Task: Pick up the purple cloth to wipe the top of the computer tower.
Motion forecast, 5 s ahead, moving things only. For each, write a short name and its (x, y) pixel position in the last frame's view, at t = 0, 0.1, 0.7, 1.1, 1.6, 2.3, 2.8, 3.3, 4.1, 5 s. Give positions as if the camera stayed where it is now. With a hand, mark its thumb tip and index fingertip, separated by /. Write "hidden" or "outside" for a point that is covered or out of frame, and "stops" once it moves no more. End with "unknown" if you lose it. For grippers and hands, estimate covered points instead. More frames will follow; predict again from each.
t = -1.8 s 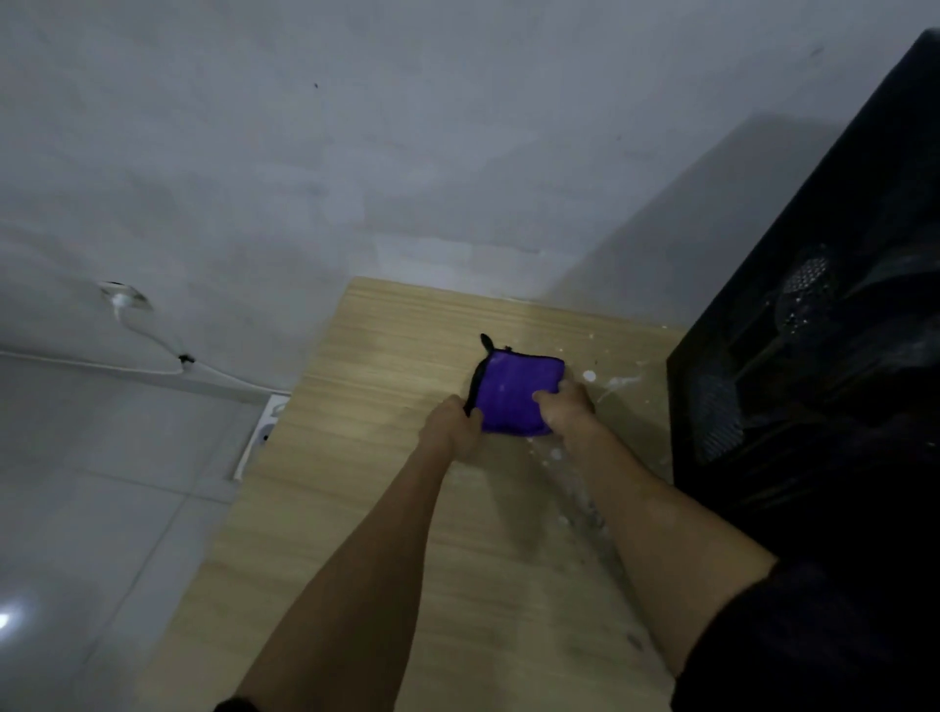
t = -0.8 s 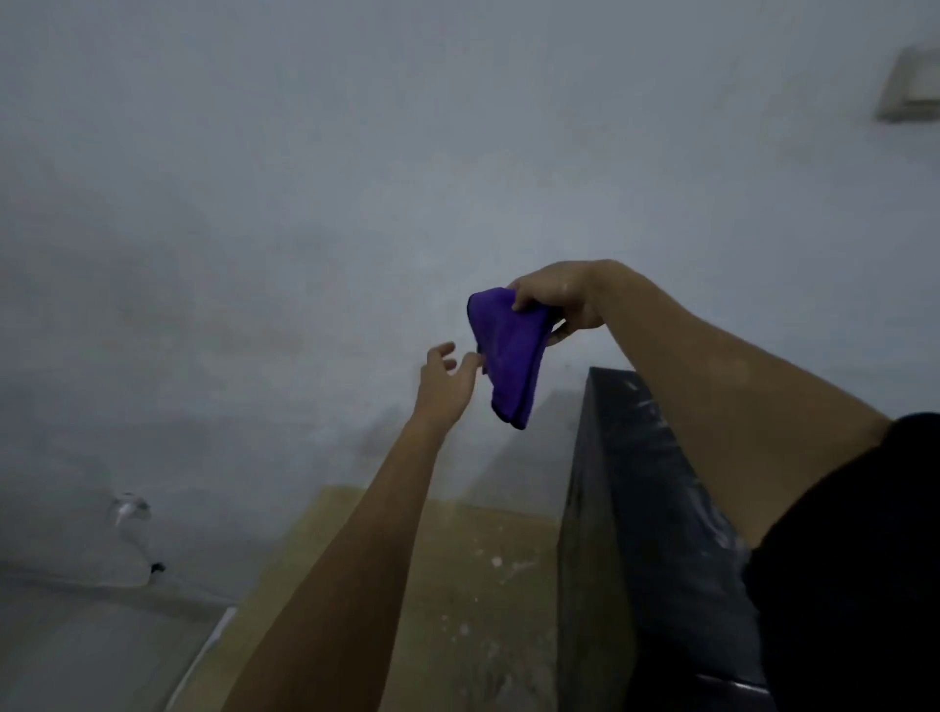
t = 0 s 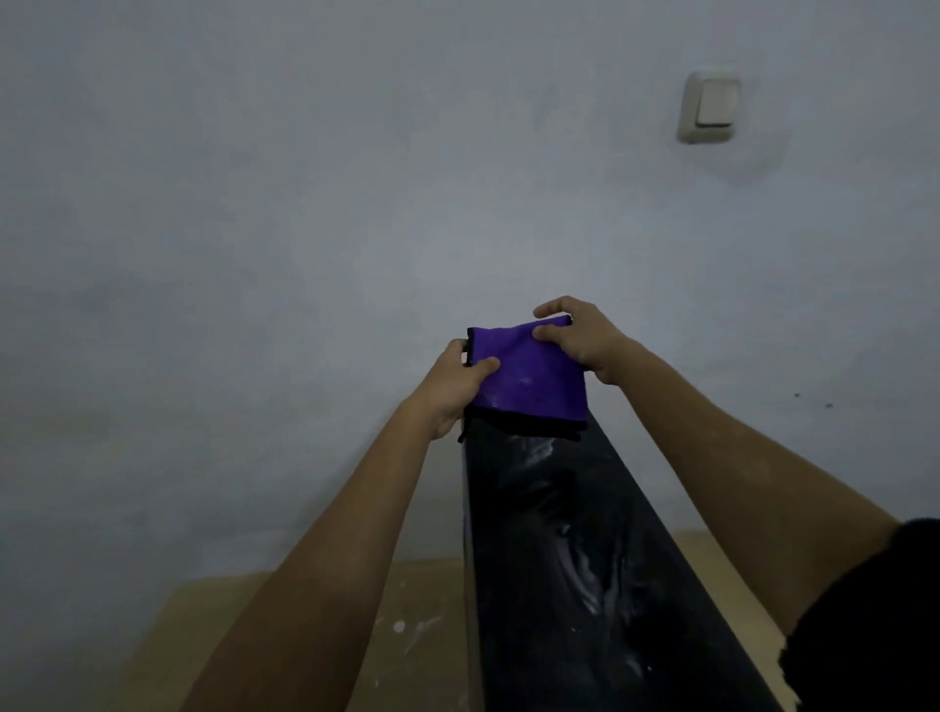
purple cloth with black trim: (527, 376) (534, 388) (526, 417) (563, 418) (575, 420) (572, 421) (601, 476) (581, 438) (598, 463) (628, 517)
left hand: (496, 359)/(484, 351) (506, 368)/(489, 359) (485, 387)/(496, 399) (491, 390)/(498, 409) (490, 390)/(495, 411) (495, 409)/(473, 396) (504, 428)/(476, 409) (503, 433)/(474, 411) (503, 474)/(473, 444) (527, 591)/(482, 530)
right hand: (537, 330)/(536, 316) (542, 345)/(541, 332) (496, 399)/(499, 397) (547, 390)/(548, 390) (566, 395)/(567, 395) (555, 397)/(562, 382) (589, 460)/(594, 428) (571, 422)/(580, 401) (594, 449)/(597, 419) (627, 502)/(624, 462)

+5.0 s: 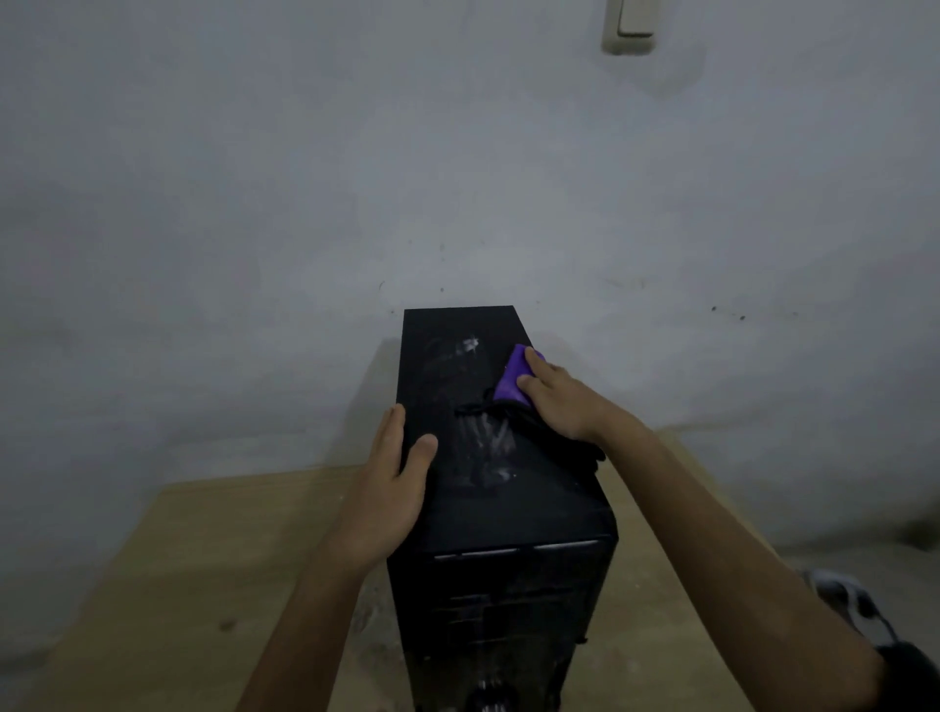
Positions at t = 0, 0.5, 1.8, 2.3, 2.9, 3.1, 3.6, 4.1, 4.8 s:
purple cloth with black trim: (532, 392) (568, 481) (585, 532) (540, 429) (578, 544) (585, 536) (618, 464) (520, 308) (443, 243)
left hand: (428, 429)/(400, 394) (424, 428)/(401, 393) (403, 469)/(401, 427) (409, 467)/(397, 427) (426, 459)/(405, 424) (430, 463)/(404, 418) (558, 363)/(566, 383) (477, 228)/(487, 241) (408, 229)/(414, 225)
right hand: (525, 375)/(532, 349) (552, 453)/(558, 406) (571, 516)/(556, 450) (519, 414)/(518, 382) (566, 507)/(570, 433) (564, 507)/(586, 448) (581, 371)/(575, 372) (544, 245)/(547, 263) (461, 224)/(456, 223)

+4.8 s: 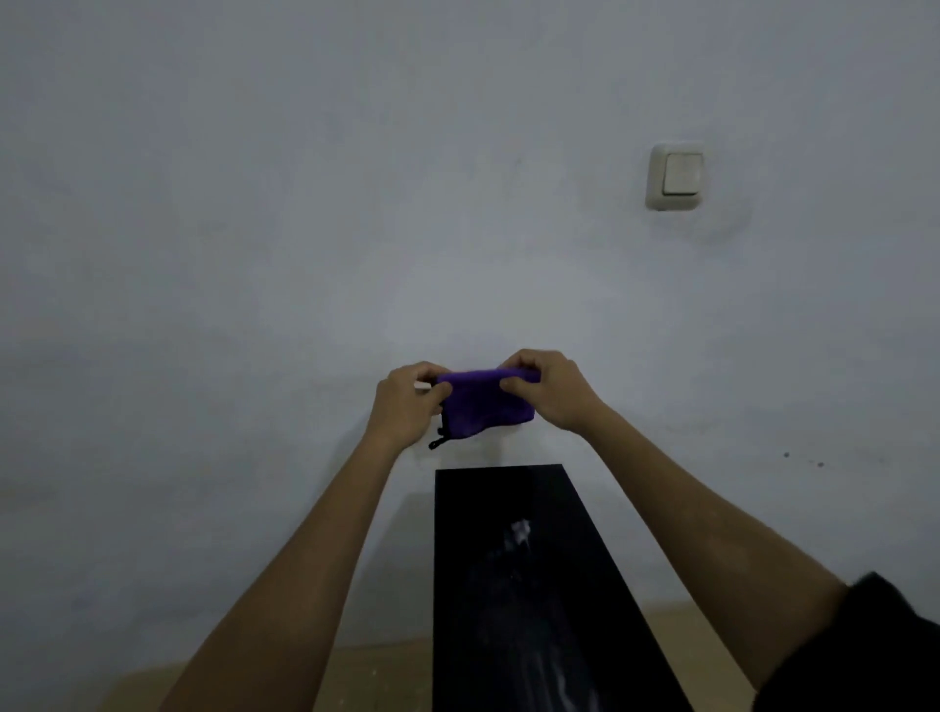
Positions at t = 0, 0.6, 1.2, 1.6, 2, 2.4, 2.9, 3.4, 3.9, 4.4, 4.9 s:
purple cloth with black trim: (485, 402) (503, 476) (493, 478) (455, 481) (439, 520) (443, 498) (442, 529) (448, 541) (446, 534) (448, 604) (444, 563)
left hand: (445, 387)/(451, 382) (538, 455)/(531, 440) (534, 461)/(513, 475) (466, 459)/(458, 466) (452, 494)/(435, 489) (452, 468)/(451, 452) (452, 475)/(439, 464) (473, 497)/(459, 475) (473, 491)/(459, 472) (486, 555)/(466, 515) (471, 522)/(454, 498)
right hand: (506, 381)/(500, 380) (545, 440)/(529, 445) (552, 441)/(540, 452) (547, 453)/(540, 457) (553, 470)/(565, 457) (552, 470)/(565, 456) (551, 471)/(565, 457) (551, 470)/(564, 458) (551, 477)/(565, 460) (565, 517)/(570, 490) (581, 530)/(584, 509)

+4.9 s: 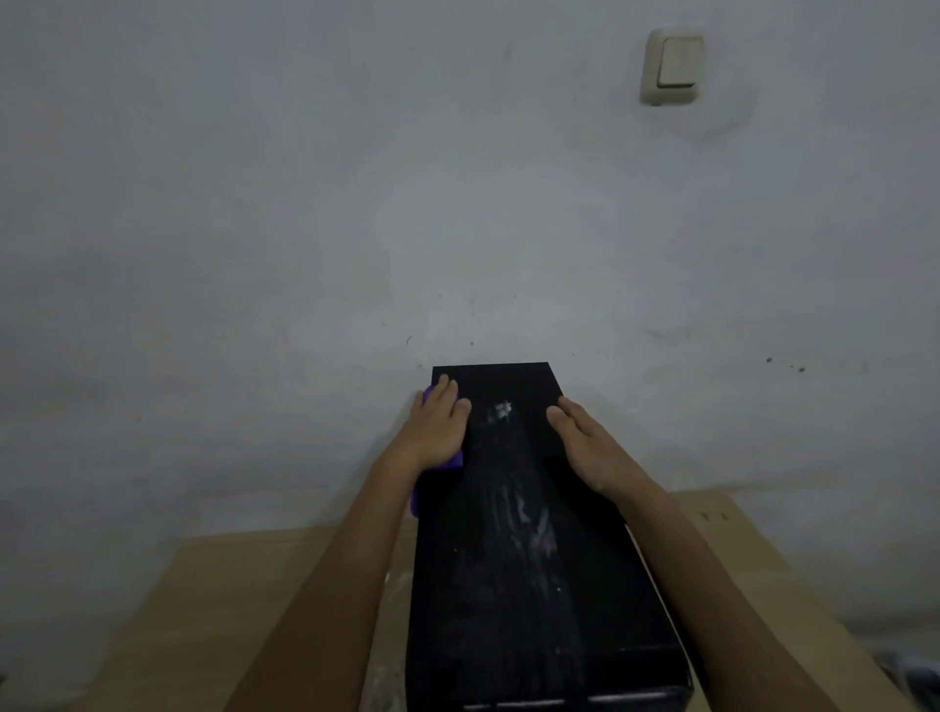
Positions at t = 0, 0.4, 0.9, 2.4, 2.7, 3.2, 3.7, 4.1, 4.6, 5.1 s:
purple cloth with black trim: (436, 436) (430, 526) (433, 507) (438, 683) outside (487, 710) outside (537, 707) (574, 708) outside
left hand: (458, 402)/(446, 386) (464, 477)/(450, 439) (470, 466)/(451, 435) (438, 619)/(472, 560) (483, 677)/(481, 600) (506, 692)/(501, 608) (429, 651)/(448, 589) (374, 588)/(445, 546) (411, 597)/(453, 557) (410, 599)/(449, 555)
right hand: (552, 405)/(559, 394) (553, 419)/(562, 404) (564, 451)/(575, 428) (599, 536)/(597, 500) (609, 530)/(593, 502) (614, 531)/(584, 530) (524, 657)/(512, 625) outside/(511, 614) outside/(531, 618) outside/(490, 625)

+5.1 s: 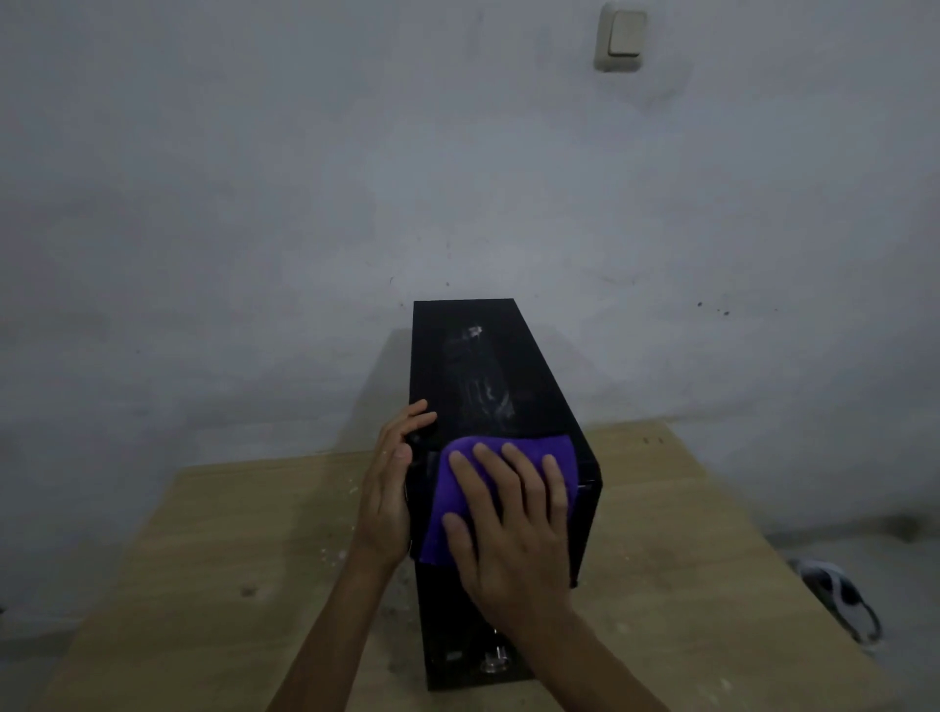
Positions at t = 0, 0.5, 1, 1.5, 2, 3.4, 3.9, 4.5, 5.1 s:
purple cloth with black trim: (496, 498) (562, 496) (586, 453) (534, 342) (491, 331) (484, 335) (491, 345) (487, 346) (500, 336)
left hand: (406, 439)/(434, 417) (407, 440)/(435, 414) (416, 397)/(427, 365) (412, 306)/(419, 295) (419, 303)/(414, 302) (415, 301)/(408, 302) (416, 303)/(409, 304) (416, 303)/(408, 305) (415, 321)/(408, 320)
right hand: (455, 505)/(465, 450) (586, 466)/(577, 424) (612, 406)/(580, 401) (550, 293)/(529, 287) (473, 313)/(474, 299) (470, 321)/(464, 301) (477, 331)/(469, 309) (474, 331)/(462, 310) (488, 320)/(481, 302)

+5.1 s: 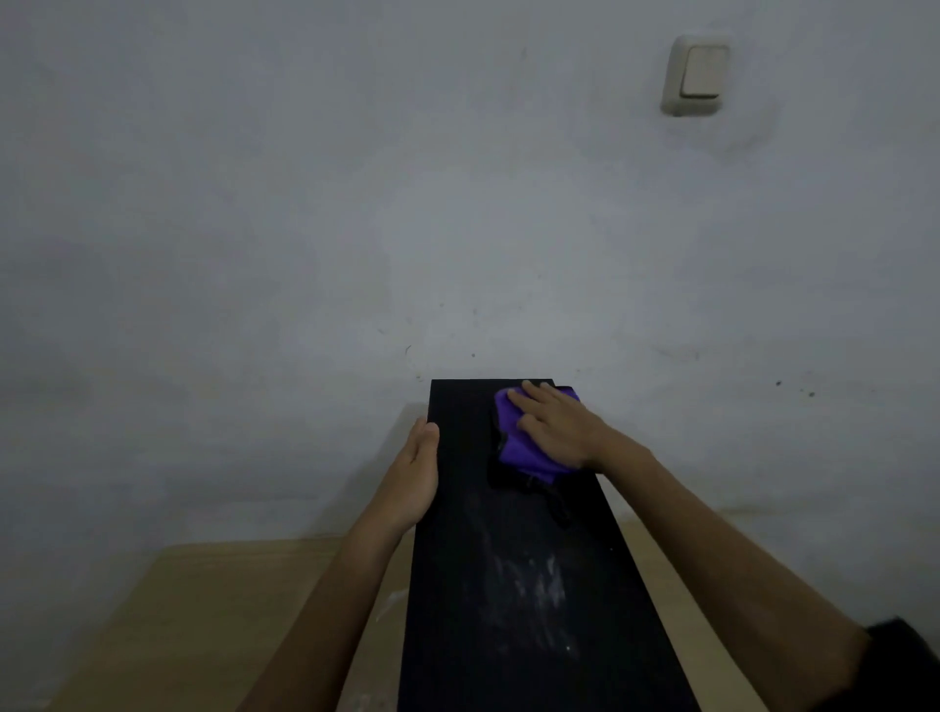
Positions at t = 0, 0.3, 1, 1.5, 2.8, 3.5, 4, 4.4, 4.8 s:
purple cloth with black trim: (538, 433) (549, 491) (492, 484) (520, 464) (562, 514) (531, 511) (582, 679) (520, 571) (604, 682)
left hand: (430, 421)/(423, 411) (428, 418)/(427, 414) (410, 407)/(419, 411) (414, 410)/(424, 411) (412, 475)/(430, 476) (402, 478)/(440, 488) (390, 489)/(441, 478) (385, 490)/(430, 476) (397, 524)/(459, 519)
right hand: (523, 414)/(514, 386) (531, 471)/(505, 432) (464, 470)/(438, 432) (488, 447)/(480, 411) (542, 491)/(528, 446) (511, 489)/(491, 447) (548, 637)/(488, 576) (491, 547)/(459, 493) (571, 638)/(516, 566)

